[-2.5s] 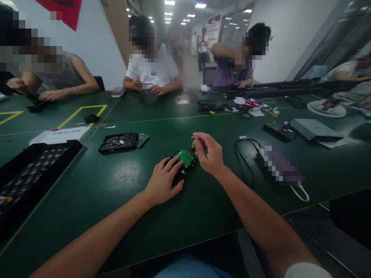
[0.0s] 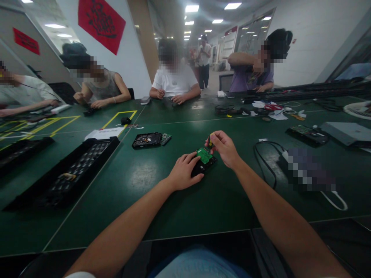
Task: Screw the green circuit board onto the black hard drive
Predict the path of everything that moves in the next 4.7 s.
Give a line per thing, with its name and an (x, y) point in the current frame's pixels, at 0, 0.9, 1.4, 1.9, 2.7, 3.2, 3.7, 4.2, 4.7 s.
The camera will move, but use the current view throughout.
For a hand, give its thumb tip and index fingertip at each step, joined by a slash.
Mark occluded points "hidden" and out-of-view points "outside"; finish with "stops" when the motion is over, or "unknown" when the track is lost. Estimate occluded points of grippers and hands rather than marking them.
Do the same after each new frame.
right hand: (211, 135)/(211, 137) (218, 131)/(214, 135) (218, 131)/(209, 135) (217, 132)/(214, 135) (214, 134)/(210, 135) (217, 131)/(210, 134) (219, 131)/(214, 134) (216, 132)/(213, 135) (213, 134)/(214, 135)

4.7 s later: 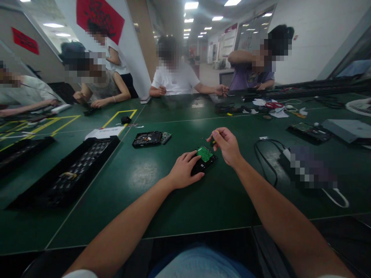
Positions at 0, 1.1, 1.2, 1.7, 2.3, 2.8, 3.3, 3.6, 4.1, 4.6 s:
right hand: (213, 132)/(214, 133) (218, 129)/(211, 133) (218, 129)/(211, 133) (213, 132)/(213, 135) (222, 128)/(216, 131) (216, 131)/(212, 131) (214, 132)/(213, 133) (219, 129)/(215, 131) (212, 134)/(216, 133) (215, 131)/(213, 131)

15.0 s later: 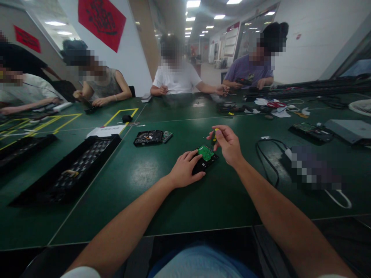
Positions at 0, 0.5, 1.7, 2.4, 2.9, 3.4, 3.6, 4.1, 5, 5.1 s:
right hand: (217, 131)/(213, 129) (214, 132)/(214, 129) (211, 137)/(215, 125) (213, 137)/(214, 125) (213, 137)/(215, 125) (215, 137)/(214, 123) (213, 138)/(213, 124) stops

